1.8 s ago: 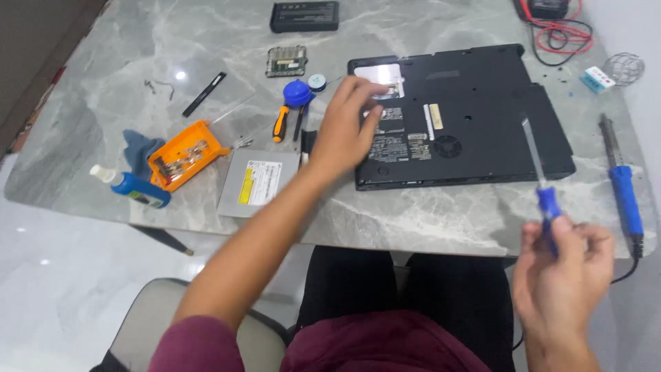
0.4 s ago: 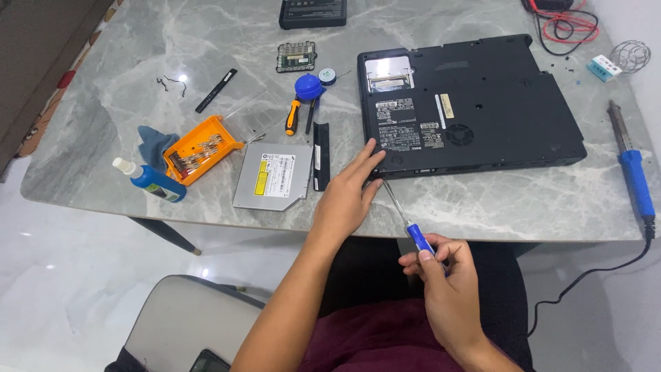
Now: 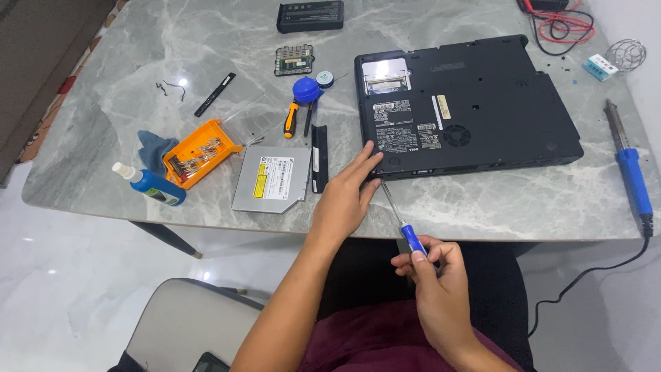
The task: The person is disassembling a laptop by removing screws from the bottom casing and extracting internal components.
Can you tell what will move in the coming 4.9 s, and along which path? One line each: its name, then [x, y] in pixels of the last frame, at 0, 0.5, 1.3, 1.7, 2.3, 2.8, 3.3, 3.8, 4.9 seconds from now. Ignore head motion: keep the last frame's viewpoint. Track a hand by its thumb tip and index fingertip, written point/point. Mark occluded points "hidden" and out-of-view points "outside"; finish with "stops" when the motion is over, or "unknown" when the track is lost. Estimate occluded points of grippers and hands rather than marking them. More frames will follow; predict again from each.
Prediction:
blue-handled screwdriver: [409, 234] [405, 245] [420, 247] [418, 245] [416, 248] [419, 245] [416, 244] [423, 245] [416, 245]
left hand: [378, 182]/[382, 152] [386, 191]/[391, 165] [395, 194]/[399, 173] stops
right hand: [418, 252]/[427, 261] [400, 258]/[411, 258] [424, 232]/[424, 252] [410, 246]/[420, 259] [422, 246]/[401, 256] [424, 239]/[426, 260] [408, 253]/[418, 261] [426, 243]/[425, 256] [422, 236]/[405, 249]

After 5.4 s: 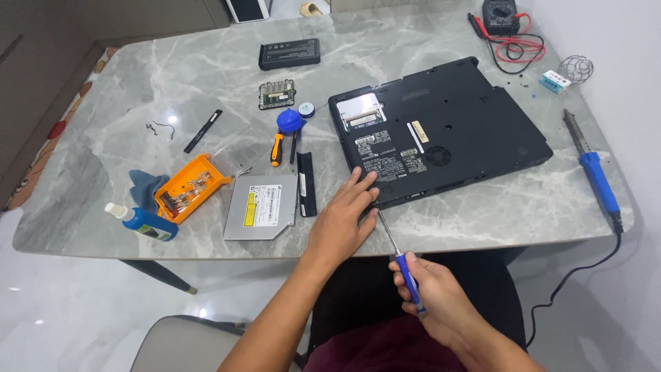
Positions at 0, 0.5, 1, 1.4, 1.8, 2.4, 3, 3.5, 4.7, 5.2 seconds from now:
right hand: [406, 250]/[388, 267] [405, 254]/[387, 265] [409, 252]/[394, 265] [403, 257]/[395, 267] [395, 264]/[405, 267] [397, 259]/[407, 269] [400, 258]/[407, 264] [392, 258]/[407, 265] [395, 266]/[407, 267] [405, 247]/[395, 258]

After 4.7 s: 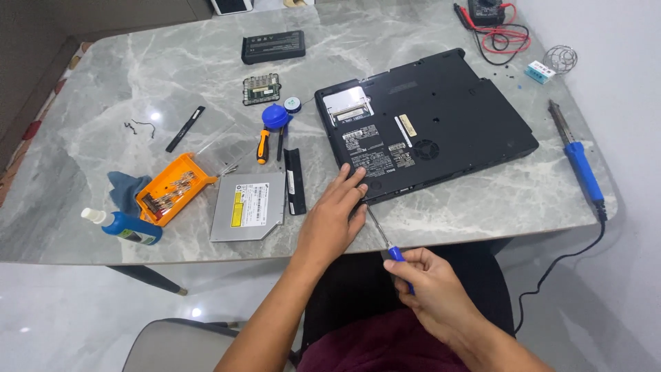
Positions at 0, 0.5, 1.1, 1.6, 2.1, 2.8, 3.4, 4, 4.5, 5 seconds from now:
black laptop: [426, 125] [426, 125] [429, 125] [432, 124] [431, 136] [433, 181] [441, 158] [446, 144] [432, 139] [420, 132]
blue-handled screwdriver: [395, 253] [392, 252] [402, 262] [516, 225] [479, 235] [548, 276] [582, 166] [520, 226] [550, 193] [523, 169]
left hand: [365, 206]/[368, 186] [363, 204]/[366, 187] [361, 207]/[366, 189] [366, 120]/[353, 81] [373, 97]/[348, 92] [376, 198]/[335, 212] [428, 281]/[405, 243] [357, 165]/[358, 126] [371, 207]/[361, 176] [366, 202]/[357, 171]
right hand: [385, 262]/[397, 262] [394, 242]/[385, 254] [395, 261]/[384, 260] [520, 193]/[502, 203] [482, 210]/[452, 201] [510, 264]/[531, 281] [552, 165]/[573, 176] [466, 240]/[509, 233] [524, 201]/[545, 176] [487, 189]/[522, 155]

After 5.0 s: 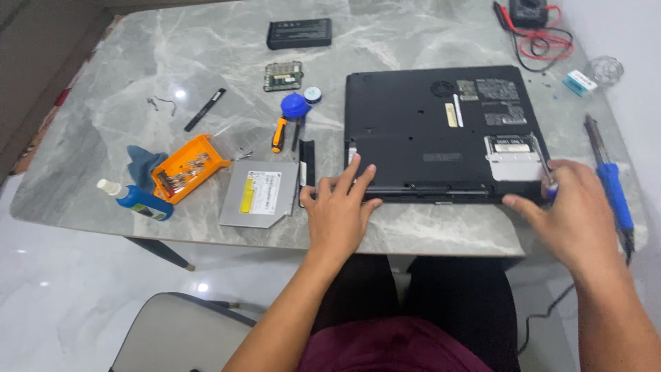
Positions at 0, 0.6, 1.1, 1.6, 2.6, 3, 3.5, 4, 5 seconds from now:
blue-handled screwdriver: [549, 184] [533, 195] [534, 198] [511, 249] [506, 200] [499, 206] [494, 205] [497, 202] [477, 145]
wide black plastic cover strip: [307, 168] [295, 165] [295, 169] [418, 241] [446, 185] [446, 185] [446, 185] [447, 185] [426, 179]
left hand: [378, 202]/[372, 169] [336, 193]/[304, 169] [304, 184]/[284, 163] [398, 246]/[421, 222] [410, 195]/[412, 181] [408, 194]/[407, 175] [409, 191]/[407, 176] [410, 193]/[408, 178] [404, 188]/[408, 175]
right hand: [507, 201]/[550, 170] [516, 188]/[534, 197] [516, 191]/[534, 197] [463, 232]/[489, 255] [473, 194]/[500, 202] [469, 192]/[492, 205] [467, 192]/[488, 204] [470, 194]/[491, 200] [461, 160]/[481, 139]

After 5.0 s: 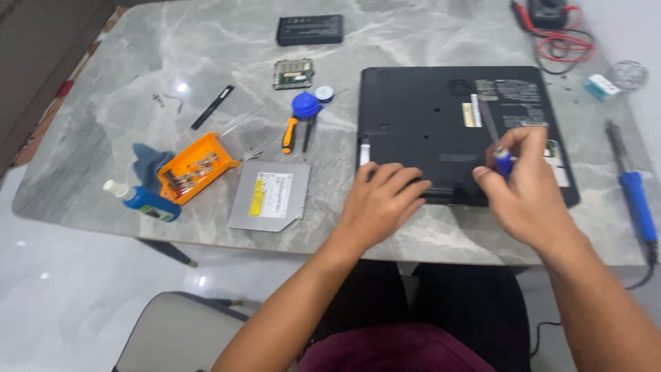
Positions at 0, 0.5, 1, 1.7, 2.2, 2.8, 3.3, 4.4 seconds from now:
blue-handled screwdriver: [500, 155] [363, 97] [298, 38] [250, 78] [248, 82] [244, 87] [254, 70] [453, 126]
wide black plastic cover strip: [452, 193] [432, 192] hidden hidden hidden hidden hidden [429, 189]
left hand: [421, 196]/[425, 183] [405, 182]/[412, 181] [402, 180]/[410, 176] [411, 195]/[423, 180] [413, 206]/[427, 189] [404, 197]/[418, 179] [397, 192]/[410, 179] [379, 159]/[379, 151]
right hand: [483, 170]/[505, 149] [357, 103]/[342, 78] [307, 32]/[316, 6] [258, 65]/[263, 40] [259, 73]/[261, 45] [256, 82]/[254, 53] [264, 56]/[268, 30] [487, 112]/[517, 86]

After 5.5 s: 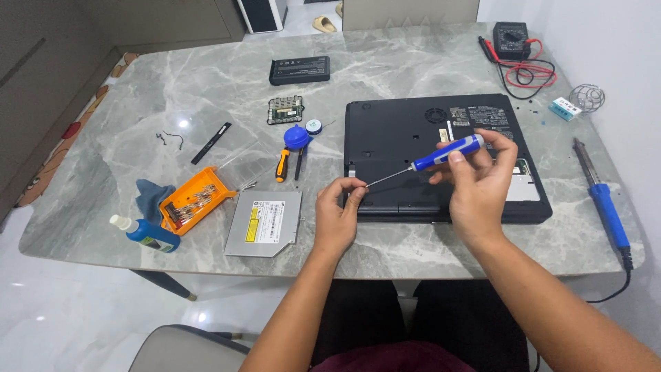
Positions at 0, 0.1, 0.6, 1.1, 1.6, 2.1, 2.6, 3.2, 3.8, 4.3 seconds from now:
blue-handled screwdriver: [427, 162] [427, 163] [431, 168] [449, 170] [431, 167] [426, 169] [453, 162] [594, 161] [543, 186] [530, 187]
wide black plastic cover strip: [408, 210] [408, 210] [408, 210] [417, 211] [416, 210] [417, 211] [418, 211] [439, 220] [446, 264] [444, 253]
left hand: [362, 185]/[363, 188] [364, 187]/[364, 187] [371, 190]/[367, 183] [401, 216]/[403, 208] [400, 216]/[402, 209] [401, 218]/[402, 209] [410, 220]/[405, 198] [410, 209]/[424, 214] [413, 244]/[421, 251] [424, 258]/[420, 248]
right hand: [455, 152]/[480, 132] [455, 154]/[481, 135] [461, 159]/[488, 140] [463, 162]/[486, 131] [433, 164]/[448, 132] [430, 165]/[439, 134] [464, 152]/[488, 117] [650, 147]/[641, 141] [559, 178]/[600, 151] [538, 180]/[571, 154]

